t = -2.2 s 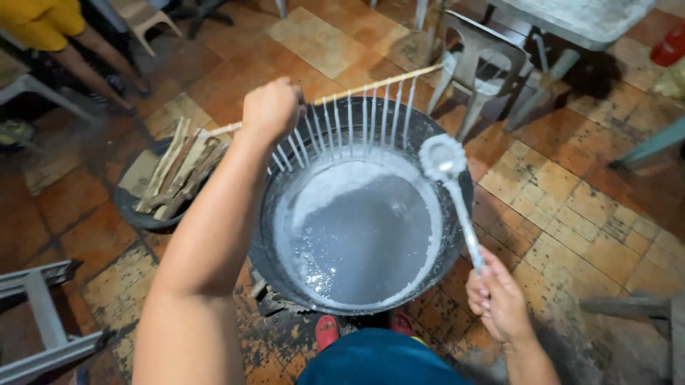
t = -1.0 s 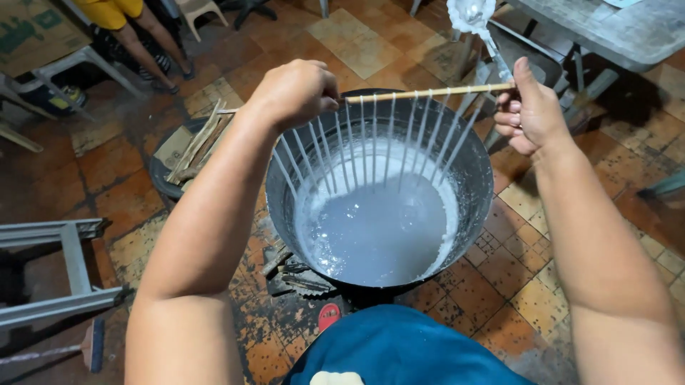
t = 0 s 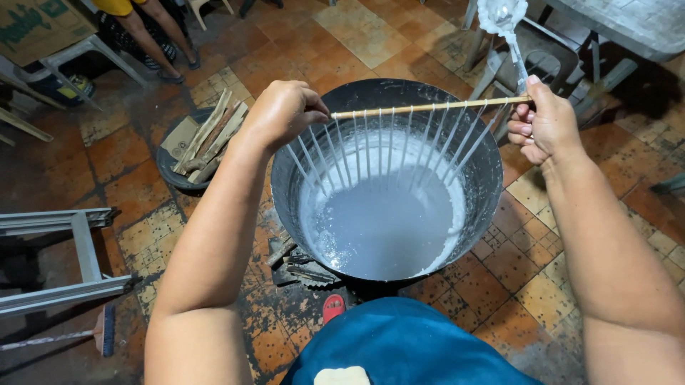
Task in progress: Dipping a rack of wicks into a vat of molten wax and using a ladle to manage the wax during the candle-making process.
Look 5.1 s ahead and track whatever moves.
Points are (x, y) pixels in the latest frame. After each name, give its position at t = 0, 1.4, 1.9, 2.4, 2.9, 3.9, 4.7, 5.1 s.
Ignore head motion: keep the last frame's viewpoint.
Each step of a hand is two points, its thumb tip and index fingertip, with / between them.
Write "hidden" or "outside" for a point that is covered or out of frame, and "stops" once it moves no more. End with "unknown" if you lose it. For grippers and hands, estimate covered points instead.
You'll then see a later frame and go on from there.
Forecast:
wooden rod with hanging wax-coated wicks: (383, 111) (395, 114) (396, 126) (395, 153) (394, 192) (391, 131) (368, 91) (353, 117)
wax-coated metal ladle: (515, 53) (521, 62) (522, 87) (540, 109) (613, 211) (617, 216) (556, 276) outside
left hand: (326, 119)/(327, 119) (438, 114)/(432, 111) (387, 128)/(378, 115) (360, 160)/(358, 157) (371, 195)/(372, 195) (363, 137)/(360, 139) (340, 96)/(338, 95) (322, 114)/(332, 110)
right hand: (530, 76)/(530, 104) (530, 85)/(531, 111) (530, 100)/(529, 126) (555, 122)/(546, 111) (609, 260)/(598, 250) (588, 278)/(595, 261) (515, 344)/(523, 324) outside

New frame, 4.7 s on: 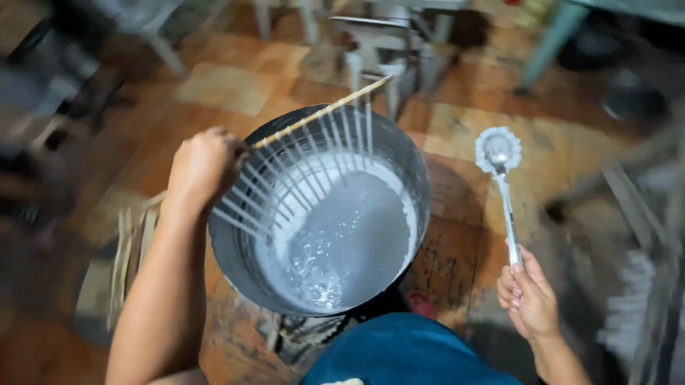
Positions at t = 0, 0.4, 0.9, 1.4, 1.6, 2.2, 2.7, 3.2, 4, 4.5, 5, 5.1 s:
wooden rod with hanging wax-coated wicks: (270, 139) (263, 181) (297, 305) outside outside hidden outside outside outside outside outside outside
wax-coated metal ladle: (505, 195) (513, 365) outside outside outside hidden hidden hidden hidden hidden hidden hidden
left hand: (248, 156)/(245, 156) (241, 182)/(248, 173) (280, 256)/(281, 238) outside outside unknown
right hand: (514, 267)/(510, 248) outside outside outside outside unknown

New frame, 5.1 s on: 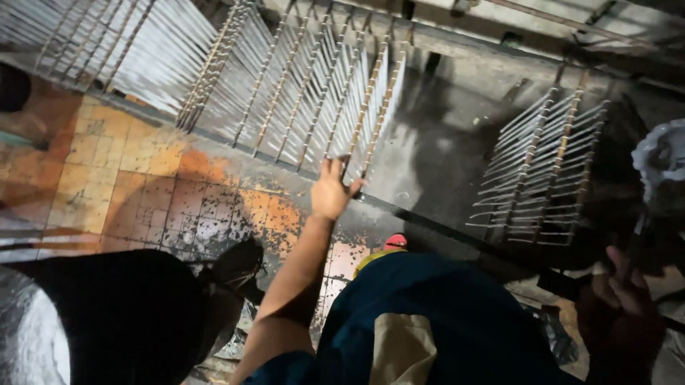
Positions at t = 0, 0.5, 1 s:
wax-coated metal ladle: (645, 212) (630, 187) (634, 226)
left hand: (364, 178)/(345, 155) (314, 170)/(296, 168) (275, 154)/(249, 150)
right hand: (610, 282)/(607, 269) (604, 263)/(595, 232) (636, 257)/(613, 231)

